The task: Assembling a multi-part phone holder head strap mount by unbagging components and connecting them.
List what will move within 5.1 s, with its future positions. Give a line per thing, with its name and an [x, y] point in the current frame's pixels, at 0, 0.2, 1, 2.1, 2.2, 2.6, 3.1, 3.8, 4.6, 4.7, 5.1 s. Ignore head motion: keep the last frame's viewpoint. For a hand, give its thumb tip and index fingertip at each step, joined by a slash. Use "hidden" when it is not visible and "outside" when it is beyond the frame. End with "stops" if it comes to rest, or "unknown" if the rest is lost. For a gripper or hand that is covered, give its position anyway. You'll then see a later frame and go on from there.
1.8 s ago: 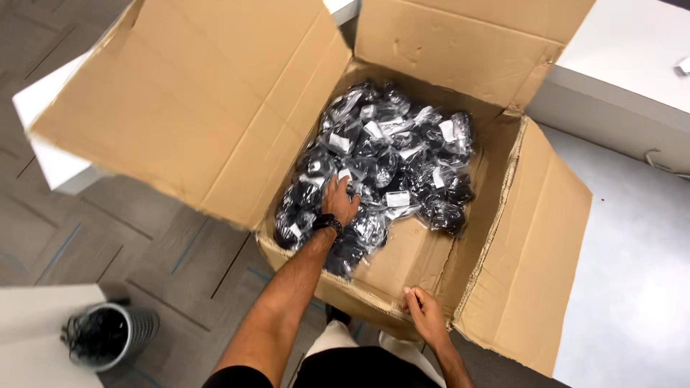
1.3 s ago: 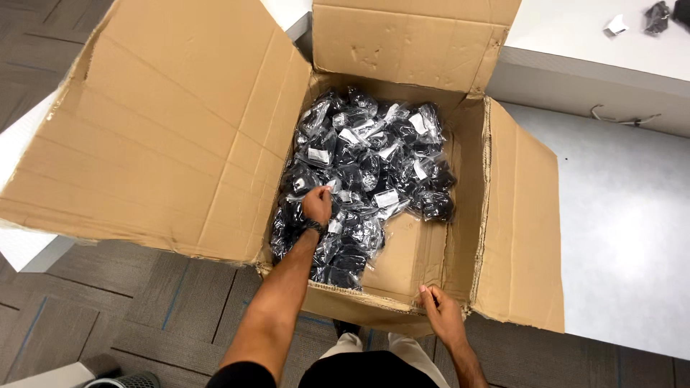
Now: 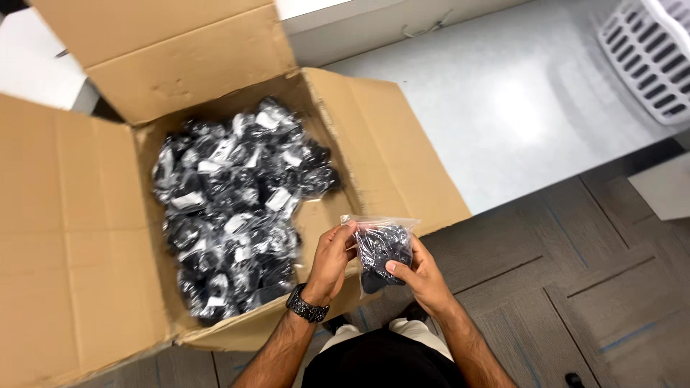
clear plastic zip bag: [383, 252] [465, 250] [663, 200] [656, 78] [652, 69] [650, 37] [641, 47] [656, 54] [616, 79] [607, 83] [558, 110]
left hand: [356, 222]/[370, 225] [438, 218]/[449, 223] [656, 185]/[645, 190] [645, 75]/[642, 78] [643, 69]/[639, 70] [659, 43]/[646, 49] [652, 48]/[634, 61] [654, 59]/[648, 68] [584, 93]/[586, 95] [578, 96]/[575, 100] [554, 107]/[544, 112]
right hand: [384, 263]/[387, 230] [469, 260]/[469, 228] [646, 216]/[674, 202] [654, 85]/[669, 75] [651, 79]/[664, 64] [668, 55]/[664, 34] [671, 47]/[662, 41] [664, 41]/[664, 43] [641, 47]/[633, 54] [639, 45]/[610, 59] [563, 98]/[553, 100]

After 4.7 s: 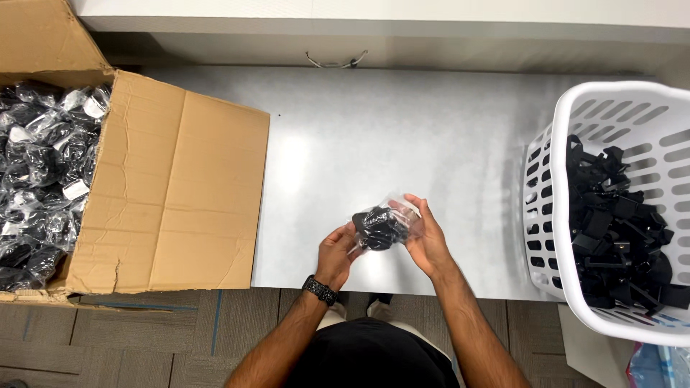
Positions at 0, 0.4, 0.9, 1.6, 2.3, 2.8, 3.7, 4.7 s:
clear plastic zip bag: [386, 224] [374, 221] [372, 218] [362, 214] [339, 213] [340, 215] [326, 209] [313, 214]
black head strap with mount plate: hidden [372, 223] [369, 220] [359, 216] [347, 212] [345, 212] [375, 193] [391, 205]
left hand: [353, 223]/[358, 225] [363, 217]/[356, 217] [358, 220]/[353, 217] [342, 212]/[340, 209] [323, 218]/[321, 214] [328, 212]/[325, 213] [321, 210]/[319, 207] [384, 219]/[380, 203]
right hand: [423, 199]/[404, 198] [387, 210]/[384, 206] [391, 205]/[388, 205] [376, 216]/[376, 208] [386, 218]/[396, 212] [363, 212]/[356, 202] [378, 191]/[379, 184] [392, 234]/[405, 190]

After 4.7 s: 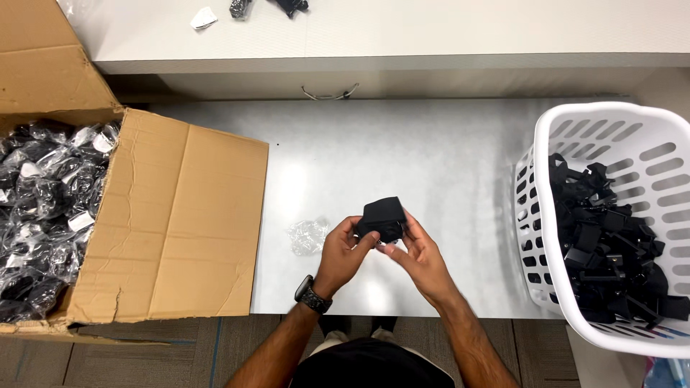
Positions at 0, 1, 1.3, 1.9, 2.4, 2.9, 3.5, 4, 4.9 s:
black head strap with mount plate: [382, 220] [375, 236] [387, 232] [377, 248] [351, 262] [343, 273] [334, 263] [355, 252] [344, 254]
small black connector piece: [381, 239] [381, 239] [381, 239] [381, 239] [381, 239] [374, 245] [367, 226] [389, 232] [383, 248]
left hand: [376, 234]/[372, 219] [350, 242]/[364, 239] [351, 247]/[356, 247] [378, 252]/[380, 250] [350, 248]/[367, 251] [350, 265]/[357, 267] [343, 253]/[348, 257] [368, 247]/[367, 258] [364, 257]/[361, 264]
right hand: [383, 247]/[394, 205] [388, 233]/[390, 218] [401, 228]/[408, 213] [383, 251]/[383, 220] [388, 229]/[384, 216] [378, 247]/[371, 243] [368, 230]/[364, 218] [395, 242]/[390, 217] [390, 255]/[384, 232]

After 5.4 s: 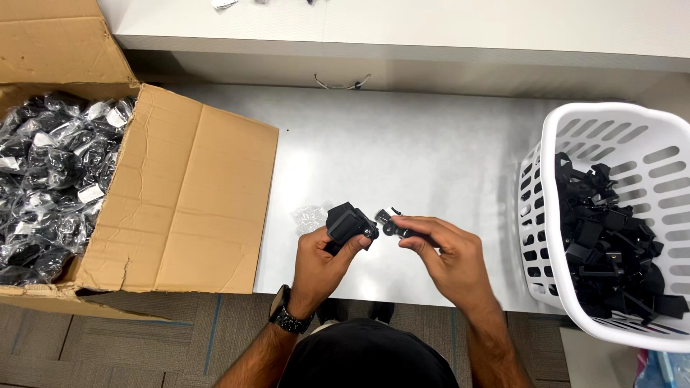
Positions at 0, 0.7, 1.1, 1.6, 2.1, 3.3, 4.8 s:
black head strap with mount plate: [349, 225] [351, 234] [350, 232] [352, 229] [354, 220] [369, 233] [349, 236]
black thumb screw: [396, 211] [396, 211] [396, 211] [396, 211] [396, 211] hidden [409, 198]
small black connector piece: [396, 230] [391, 243] [388, 239] [386, 236] [385, 227] [356, 201] [342, 219]
left hand: [369, 232]/[369, 231] [367, 245]/[365, 241] [375, 240]/[357, 261] [372, 236]/[350, 264] [373, 230]/[350, 263] [360, 207]/[375, 220] [345, 222]/[349, 233]
right hand: [401, 239]/[397, 221] [396, 254]/[392, 235] [387, 254]/[390, 238] [385, 248]/[389, 235] [383, 238]/[387, 229] [360, 233]/[370, 193] [406, 207]/[404, 195]

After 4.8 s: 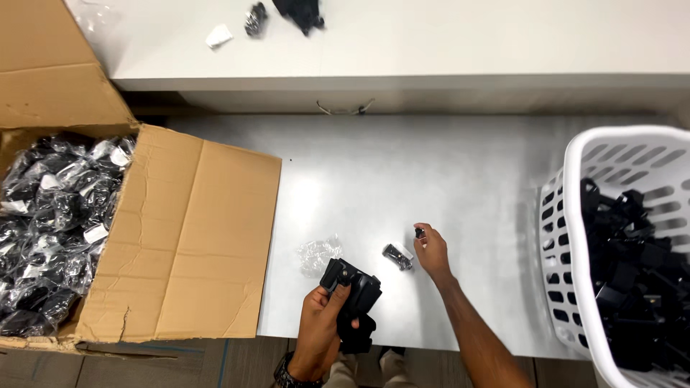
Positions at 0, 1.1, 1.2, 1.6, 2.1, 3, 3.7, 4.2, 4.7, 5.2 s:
black head strap with mount plate: [351, 295] [371, 292] [373, 295] [379, 313] [351, 319] [350, 311] [355, 311] [361, 311] [345, 289] [368, 309]
black thumb screw: [419, 233] [434, 306] [429, 312] [419, 334] [401, 347] [409, 317] [411, 301] [397, 312] [397, 296] [396, 307]
small black connector piece: [344, 275] [351, 251] [352, 253] [363, 268] [362, 297] [359, 288] [370, 289] [371, 280] [375, 278] [372, 312]
left hand: [347, 280]/[351, 290] [361, 266]/[377, 240] [361, 268]/[381, 244] [369, 284]/[390, 262] [359, 309]/[366, 282] [357, 295]/[366, 269] [367, 297]/[372, 268] [373, 292]/[384, 272] [373, 295]/[349, 241] [368, 311]/[378, 282]
right hand: [417, 240]/[414, 227] [436, 298]/[460, 285] [433, 303]/[452, 290] [418, 312]/[436, 301] [399, 328]/[412, 324] [400, 300]/[400, 288] [409, 296]/[407, 278] [397, 302]/[389, 286] [403, 282]/[394, 269] [401, 299]/[397, 284]

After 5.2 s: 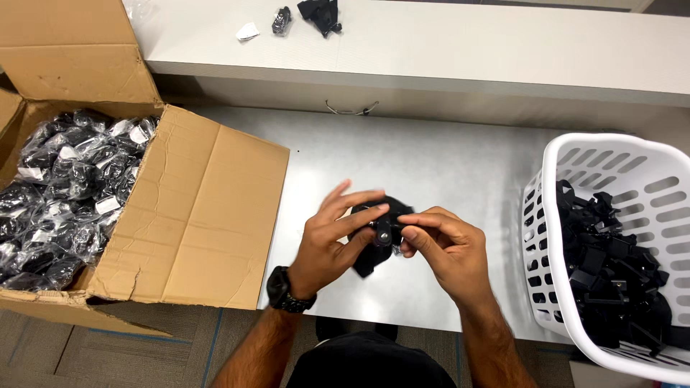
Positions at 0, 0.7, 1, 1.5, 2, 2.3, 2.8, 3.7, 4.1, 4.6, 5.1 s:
black head strap with mount plate: [377, 233] [381, 246] [380, 250] [383, 250] [404, 256] [421, 257] [442, 264] [425, 269] [382, 268] [341, 267] [330, 263]
black thumb screw: [402, 221] [408, 216] [410, 222] [416, 229] [436, 231] [447, 233] [462, 235] [447, 238] [403, 236] [366, 235] [355, 236]
small black connector piece: [383, 228] [377, 209] [380, 211] [390, 216] [407, 224] [422, 225] [441, 230] [423, 231] [383, 227] [346, 224] [335, 222]
left hand: [379, 228]/[389, 205] [379, 218]/[380, 198] [385, 221]/[387, 204] [391, 227]/[394, 211] [412, 233]/[411, 217] [426, 233]/[424, 219] [447, 237]/[442, 224] [424, 243]/[424, 230] [382, 238]/[384, 231] [340, 235]/[347, 230] [329, 233]/[337, 227]
right hand: [404, 229]/[401, 219] [419, 223]/[412, 194] [410, 227]/[407, 215] [415, 235]/[414, 219] [430, 238]/[429, 221] [445, 239]/[444, 226] [470, 236]/[464, 230] [459, 238]/[445, 236] [415, 233]/[409, 238] [374, 239]/[374, 230] [363, 240]/[363, 229]

